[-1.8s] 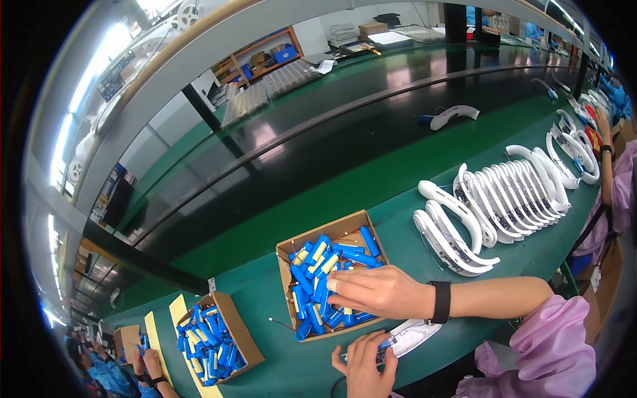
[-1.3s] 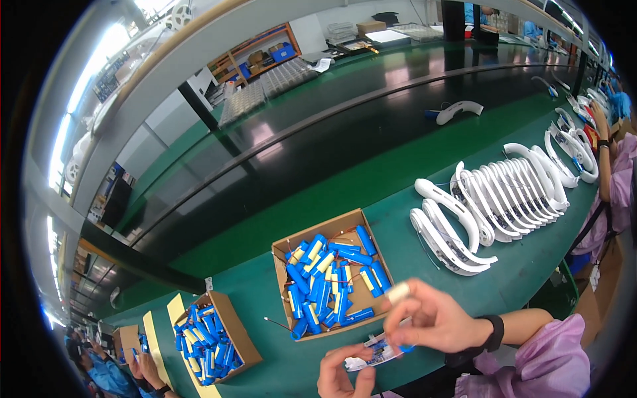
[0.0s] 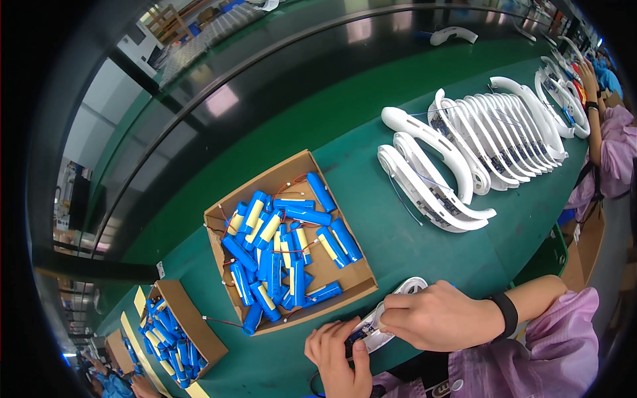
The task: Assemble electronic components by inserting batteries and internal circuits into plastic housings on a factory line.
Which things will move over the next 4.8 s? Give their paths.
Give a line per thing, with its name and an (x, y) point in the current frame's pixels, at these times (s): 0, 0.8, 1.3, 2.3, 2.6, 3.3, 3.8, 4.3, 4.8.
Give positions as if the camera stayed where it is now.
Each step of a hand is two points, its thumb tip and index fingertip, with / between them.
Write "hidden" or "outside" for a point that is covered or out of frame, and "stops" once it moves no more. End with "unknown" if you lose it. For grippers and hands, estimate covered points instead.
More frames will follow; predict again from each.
white curved plastic housing: (383, 320) (377, 328) (372, 328) (365, 329) (363, 328) (365, 331) (377, 329) (385, 319) (385, 316)
left hand: (362, 341)/(355, 320) (360, 342)/(351, 323) (359, 339)/(349, 322) (364, 336)/(343, 327) (384, 323)/(364, 313) (387, 315)/(368, 315) (383, 330)/(375, 315) (370, 341)/(370, 310) (369, 339)/(367, 312)
right hand: (400, 327)/(397, 322) (389, 323)/(400, 323) (383, 322)/(393, 323) (382, 326)/(389, 326) (392, 320)/(396, 316) (396, 310)/(400, 304) (416, 286)/(418, 278) (422, 291)/(423, 278) (424, 305)/(423, 290)

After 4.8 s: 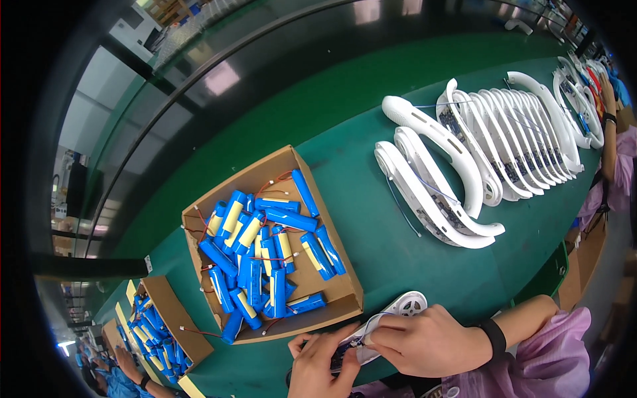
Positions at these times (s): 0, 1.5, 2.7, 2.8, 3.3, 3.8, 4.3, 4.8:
white curved plastic housing: (370, 335) (369, 320) (335, 397) (325, 380) (281, 76) outside stops
white curved plastic housing: (420, 204) (420, 204) (420, 204) (420, 204) (420, 204) (428, 253) (377, 357) (371, 355)
blue battery with wire: hidden hidden outside outside (226, 106) (337, 44) stops
left hand: (354, 353)/(353, 325) (355, 354)/(352, 328) outside/(294, 392) outside (287, 393)/(297, 385) (412, 352)/(375, 323) (372, 373)/(351, 329) (358, 351)/(356, 345)
right hand: (416, 316)/(416, 301) (412, 334)/(407, 310) (401, 351)/(367, 309) (399, 344)/(368, 290) (303, 106)/(317, 84) (405, 247)/(414, 198) (381, 360)/(376, 348) (380, 358)/(379, 348)

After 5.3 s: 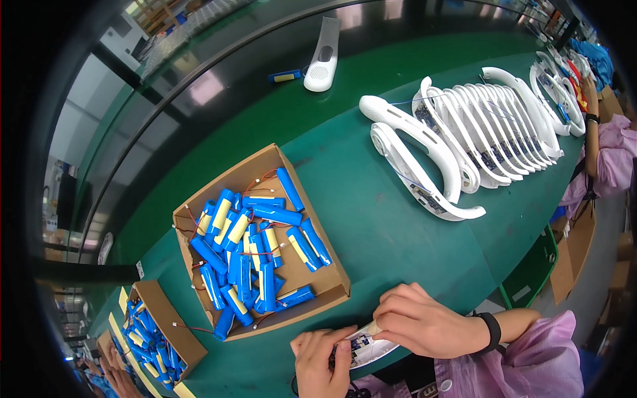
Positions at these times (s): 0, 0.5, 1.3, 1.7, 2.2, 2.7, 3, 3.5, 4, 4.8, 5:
white curved plastic housing: (367, 345) (365, 348) (379, 332) (360, 334) (332, 344) (359, 326) (362, 331) (360, 330) (365, 335) (335, 348) (292, 179)
white curved plastic housing: (105, 247) (105, 247) (105, 247) (105, 247) (105, 247) (105, 247) (105, 247) (105, 247) (105, 247) (105, 247) (134, 199)
blue battery with wire: hidden hidden hidden hidden (382, 367) (409, 344) (408, 343) (407, 342) (405, 341) (406, 339) (389, 282)
left hand: (346, 340)/(351, 330) (358, 345)/(352, 332) (367, 340)/(358, 333) (340, 341)/(333, 331) (343, 362)/(339, 355) (342, 335)/(333, 319) (344, 343)/(339, 325) (350, 343)/(339, 327) (364, 336)/(345, 318) (217, 342)/(201, 311) (139, 218)/(131, 211)
right hand: (383, 339)/(379, 332) (376, 343)/(379, 334) (314, 269)/(307, 253) (288, 284)/(288, 270) (364, 369)/(331, 321) (377, 346)/(379, 334) (371, 337)/(376, 330) (367, 336)/(372, 332) (392, 356)/(381, 327) (394, 331)/(361, 288) (349, 260)/(333, 197)

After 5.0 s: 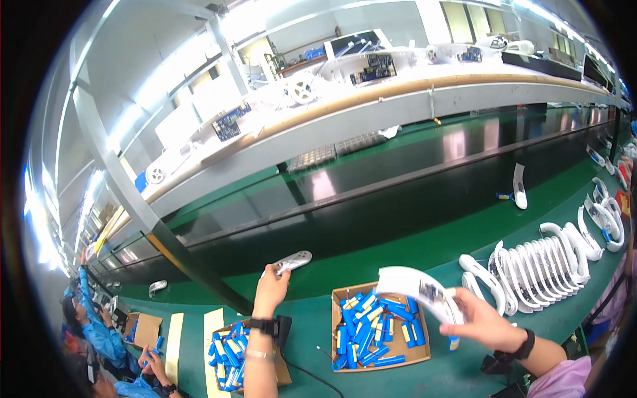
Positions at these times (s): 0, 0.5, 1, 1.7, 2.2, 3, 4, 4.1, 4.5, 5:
white curved plastic housing: (426, 291) (408, 234) (511, 213) stops
white curved plastic housing: (289, 264) (301, 269) (394, 395) outside outside outside outside outside outside outside
blue battery with wire: (454, 341) (382, 248) (492, 218) stops
cardboard box of blue batteries: (379, 325) (379, 325) (379, 325) (379, 325) (379, 325) (379, 325) (378, 316) (379, 316) (244, 358) (244, 358)
cardboard box heaped with blue batteries: (244, 358) (244, 358) (244, 358) (244, 358) (244, 358) (244, 358) (244, 358) (244, 358) (244, 358) (317, 345)
left hand: (287, 277)/(280, 269) (294, 290)/(286, 269) outside/(380, 388) outside outside outside (347, 358)/(373, 360) (346, 359)/(372, 361) (383, 393)/(385, 392) outside
right hand: (439, 328)/(437, 304) (403, 243)/(406, 235) outside outside outside outside (418, 336)/(420, 294) (419, 337)/(418, 293) (403, 335)/(394, 297) (362, 347)/(374, 318)

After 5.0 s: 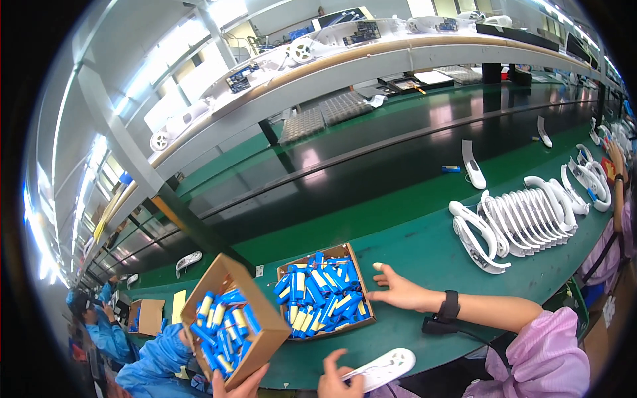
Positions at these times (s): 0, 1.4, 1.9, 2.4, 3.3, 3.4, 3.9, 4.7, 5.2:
white curved plastic housing: (378, 371) (427, 335) (421, 334) (421, 334) (420, 335) (420, 334) (422, 331) hidden hidden
blue battery with wire: hidden (390, 224) (419, 262) (451, 306) hidden hidden hidden hidden hidden
cardboard box heaped with blue batteries: (323, 294) (385, 263) stops
left hand: (356, 376)/(341, 354) (412, 346)/(412, 327) (409, 347)/(406, 351) (413, 350)/(412, 347) (408, 348)/(405, 340) (413, 348)/(407, 341) (423, 345)/(409, 340) (421, 364)/(416, 355) (410, 373)/(406, 362)
right hand: (367, 294)/(376, 267) (384, 230)/(382, 226) (429, 350)/(432, 342) (430, 347)/(433, 344) (428, 349)/(433, 343) (428, 350)/(433, 343) (435, 350)/(427, 336) (442, 362)/(433, 344) (438, 370)/(427, 351)

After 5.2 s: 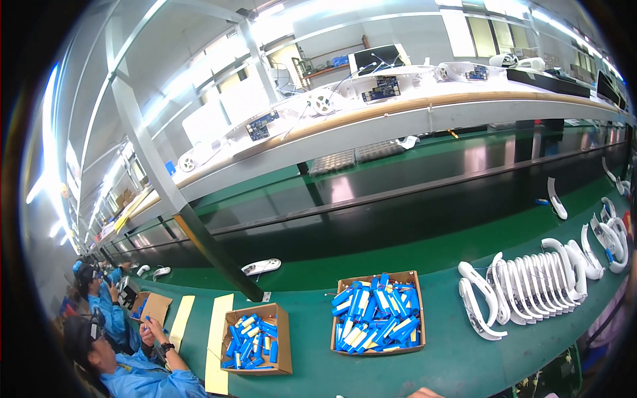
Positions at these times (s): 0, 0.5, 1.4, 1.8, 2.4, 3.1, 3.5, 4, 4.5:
white curved plastic housing: hidden outside (385, 393) (411, 380) (447, 231) (446, 225) (461, 229) stops
white curved plastic housing: (261, 267) (261, 267) (261, 267) (261, 267) (261, 267) (313, 267) (360, 325) (393, 395) (397, 396)
blue battery with wire: hidden outside hidden hidden (454, 284) (428, 228) (444, 230) stops
left hand: outside outside/(384, 395) outside outside/(339, 390) outside (303, 281)/(298, 260) (331, 350)/(332, 320) outside/(384, 397) outside
right hand: outside outside/(400, 388) outside/(396, 390) (444, 383)/(444, 363) (471, 256)/(464, 253) (444, 244)/(444, 230) (409, 372)/(391, 361) outside outside

